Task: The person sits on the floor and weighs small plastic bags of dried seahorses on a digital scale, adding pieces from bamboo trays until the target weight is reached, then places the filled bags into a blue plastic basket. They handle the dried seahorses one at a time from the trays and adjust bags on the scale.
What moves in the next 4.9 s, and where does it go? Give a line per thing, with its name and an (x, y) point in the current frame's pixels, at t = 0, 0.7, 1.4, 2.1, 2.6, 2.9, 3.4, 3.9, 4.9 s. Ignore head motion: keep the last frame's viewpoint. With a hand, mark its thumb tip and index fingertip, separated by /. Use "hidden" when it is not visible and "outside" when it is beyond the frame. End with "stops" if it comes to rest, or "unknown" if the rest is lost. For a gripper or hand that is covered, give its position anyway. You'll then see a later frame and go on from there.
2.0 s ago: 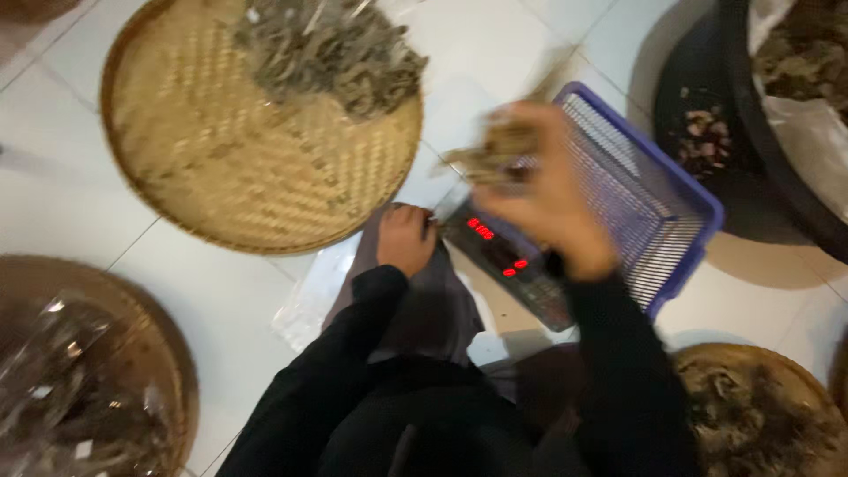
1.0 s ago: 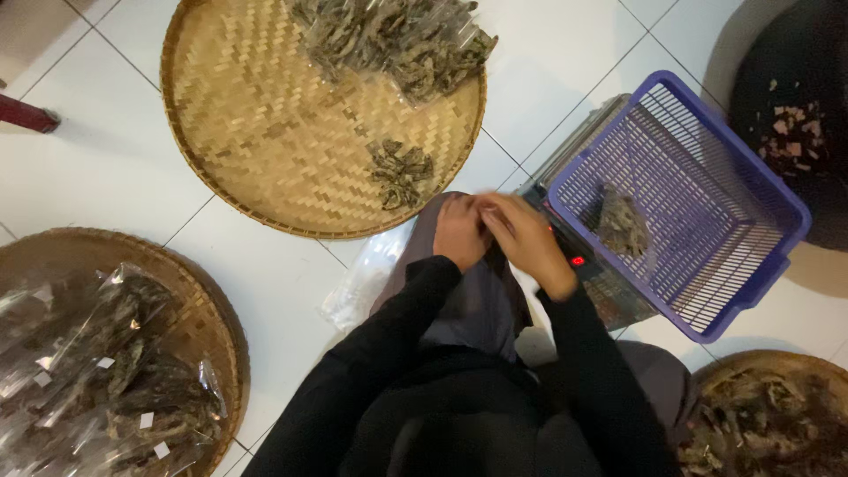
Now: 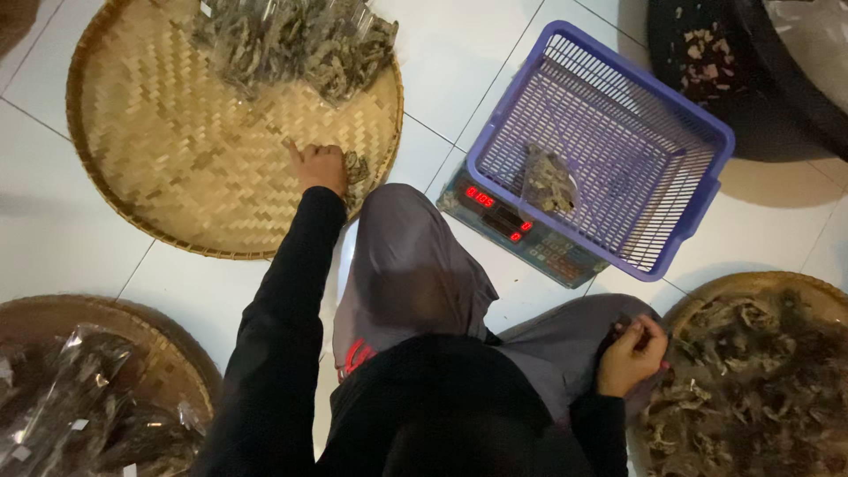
handful of dried seahorses: (350, 172) (297, 171) (312, 182) stops
single dried seahorse: hidden hidden (386, 164) (553, 259) (551, 199) hidden hidden hidden hidden
left hand: (337, 157)/(333, 148) (357, 177)/(348, 165) (368, 180)/(378, 180) (467, 245)/(477, 226) (340, 217)/(337, 203) (335, 199)/(334, 191) (344, 174)/(341, 169) (349, 180)/(341, 174) (543, 226)/(548, 225)
right hand: (638, 324)/(641, 319) (636, 320)/(639, 316) (620, 312)/(629, 303) (562, 273)/(573, 269) (543, 218)/(553, 210) (582, 271)/(583, 265) (596, 294)/(597, 288) (582, 288)/(582, 282) (604, 292)/(605, 287)

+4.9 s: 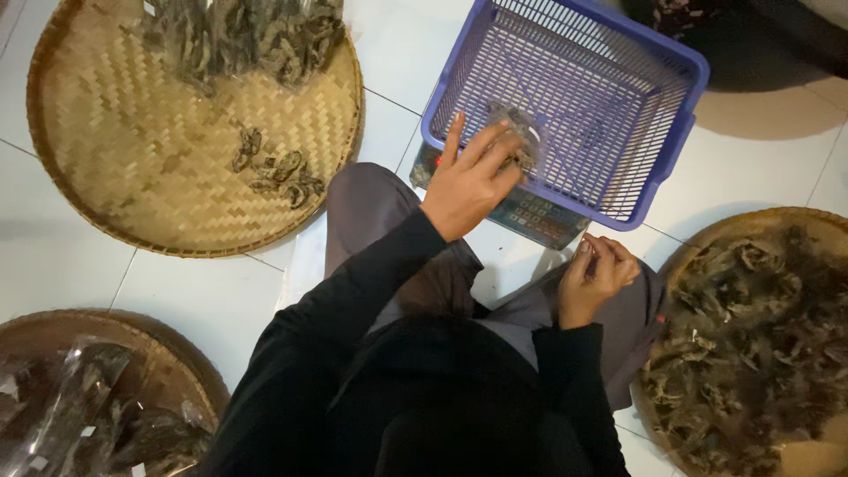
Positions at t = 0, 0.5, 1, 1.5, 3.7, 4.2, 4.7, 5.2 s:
clear bag of dried seahorses: (517, 138) (517, 138) (517, 138) (531, 122) hidden hidden hidden hidden
clear bag of dried seahorses: hidden hidden hidden hidden hidden hidden (278, 20) (281, 37)
left hand: (503, 180)/(507, 177) (338, 153)/(328, 140) (298, 203)/(286, 196) (390, 179)/(385, 166) (330, 165)/(322, 151) (306, 22)/outside (315, 30)/outside (273, 31)/(258, 28)
right hand: (585, 244)/(585, 238) (584, 242)/(584, 236) (545, 221)/(548, 203) (575, 141)/(575, 137) unknown

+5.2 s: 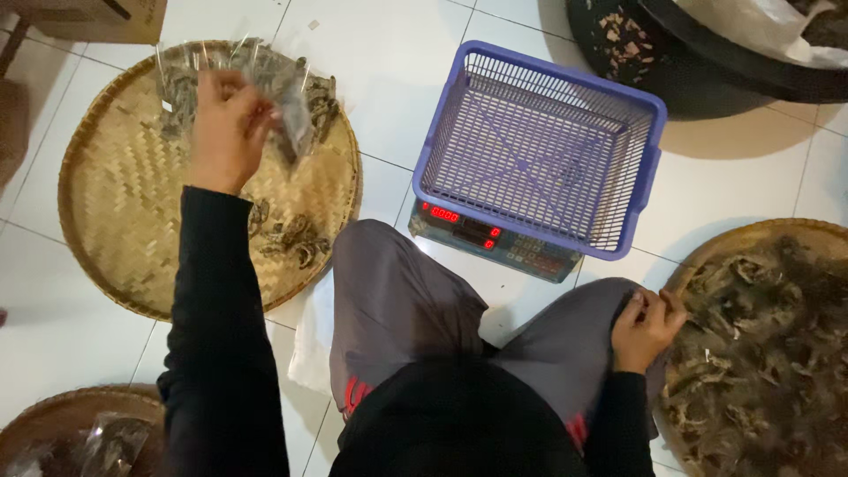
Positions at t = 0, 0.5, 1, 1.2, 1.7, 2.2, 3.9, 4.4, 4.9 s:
clear bag of dried seahorses: (281, 117) (513, 168) (521, 211) (523, 212) (522, 209) (522, 209) outside hidden hidden
left hand: (273, 114)/(261, 114) (508, 142)/(514, 136) (491, 228)/(503, 221) (495, 234)/(510, 225) (360, 204)/(349, 183) (359, 227)/(345, 212) (351, 229)/(342, 220) (352, 229)/(341, 218) (254, 218)/(243, 212)
right hand: (639, 295)/(643, 292) (642, 300)/(645, 295) (643, 300)/(646, 297) (642, 301)/(646, 298) (645, 303)/(650, 299) (626, 292)/(641, 281) outside outside (808, 393)/(811, 387)

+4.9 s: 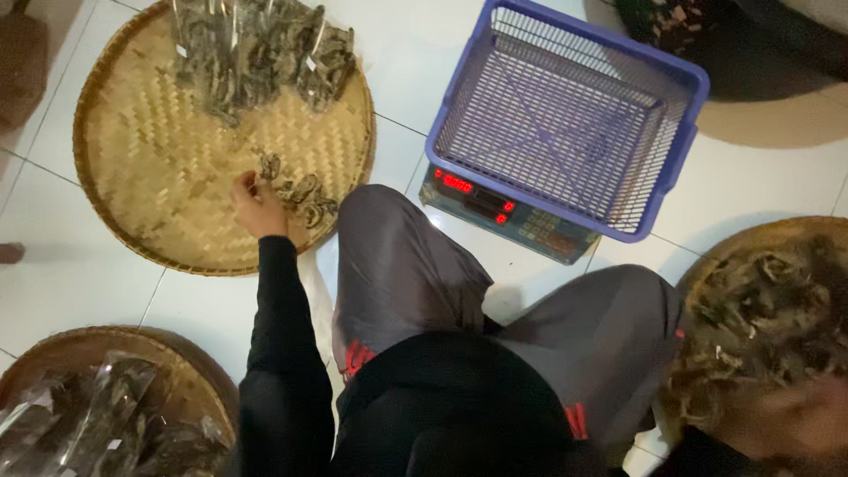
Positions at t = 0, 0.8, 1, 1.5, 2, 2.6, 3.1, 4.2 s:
clear bag of dried seahorses: (326, 66) (326, 66) (326, 66) (315, 78) (312, 92) (502, 75) (578, 166) (553, 200)
left hand: (260, 173)/(249, 167) (356, 67)/(365, 23) (348, 69)/(368, 23) (358, 72)/(359, 59) (329, 90)/(321, 79) (471, 55)/(485, 37) (527, 178)/(546, 162) (322, 211)/(315, 191)
right hand: (818, 399)/(821, 393) (645, 298)/(649, 294) (642, 298)/(648, 294) (643, 297)/(652, 294) (645, 298)/(650, 293) (645, 304)/(651, 296) stops

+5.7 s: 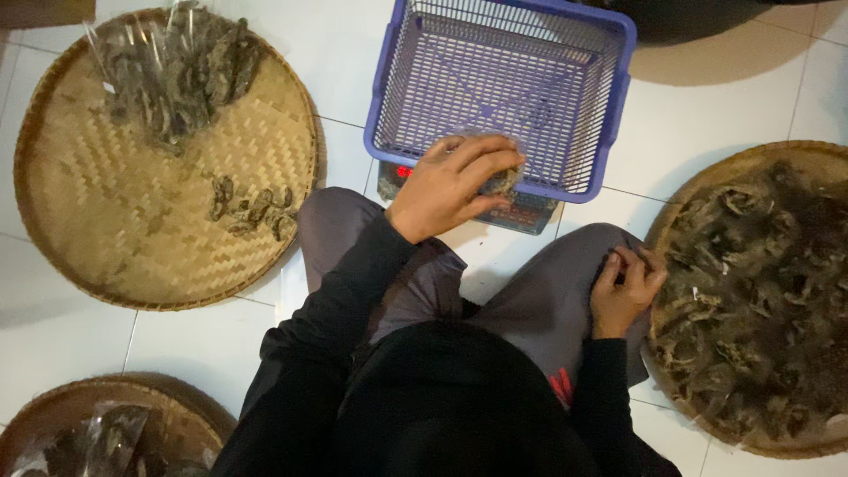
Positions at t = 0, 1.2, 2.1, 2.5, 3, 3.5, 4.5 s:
clear bag of dried seahorses: (501, 182) (501, 182) (526, 139) outside hidden hidden hidden
left hand: (505, 206)/(521, 156) (249, 201)/(238, 194) (335, 173)/(320, 158) (329, 174)/(315, 161) (308, 169)/(291, 160) (312, 158)/(297, 147) (170, 72)/(149, 37)
right hand: (615, 256)/(619, 250) (615, 251)/(626, 241) (558, 144)/(563, 137) outside unknown

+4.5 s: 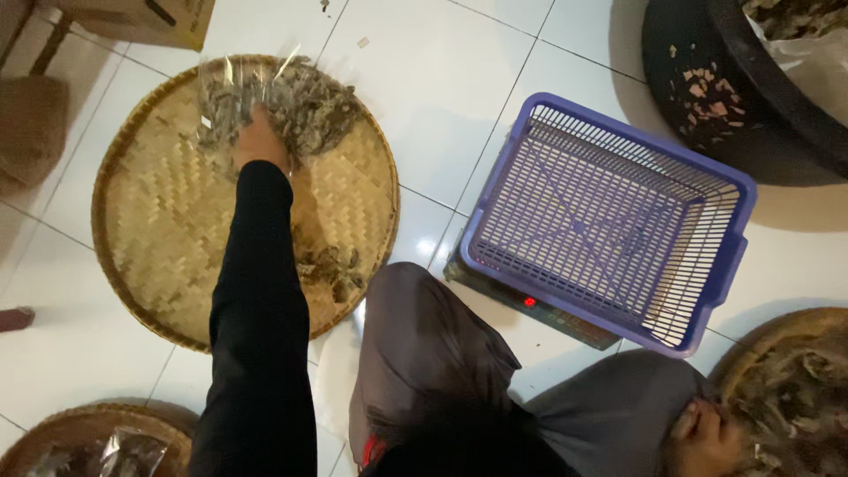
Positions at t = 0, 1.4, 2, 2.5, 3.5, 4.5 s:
clear bag of dried seahorses: (258, 109) (575, 231) (557, 276) stops
single dried seahorse: hidden hidden hidden hidden (322, 286) (552, 409)
left hand: (269, 131)/(258, 97) (566, 237)/(580, 232) (521, 307)/(553, 304) (346, 255)/(335, 242) (337, 290)/(323, 279) (531, 386)/(532, 388)
right hand: (695, 400)/(699, 401) (692, 415)/(697, 412) (696, 418)/(703, 416) (697, 418)/(703, 416) (701, 416)/(703, 415) (563, 436)/(568, 410)

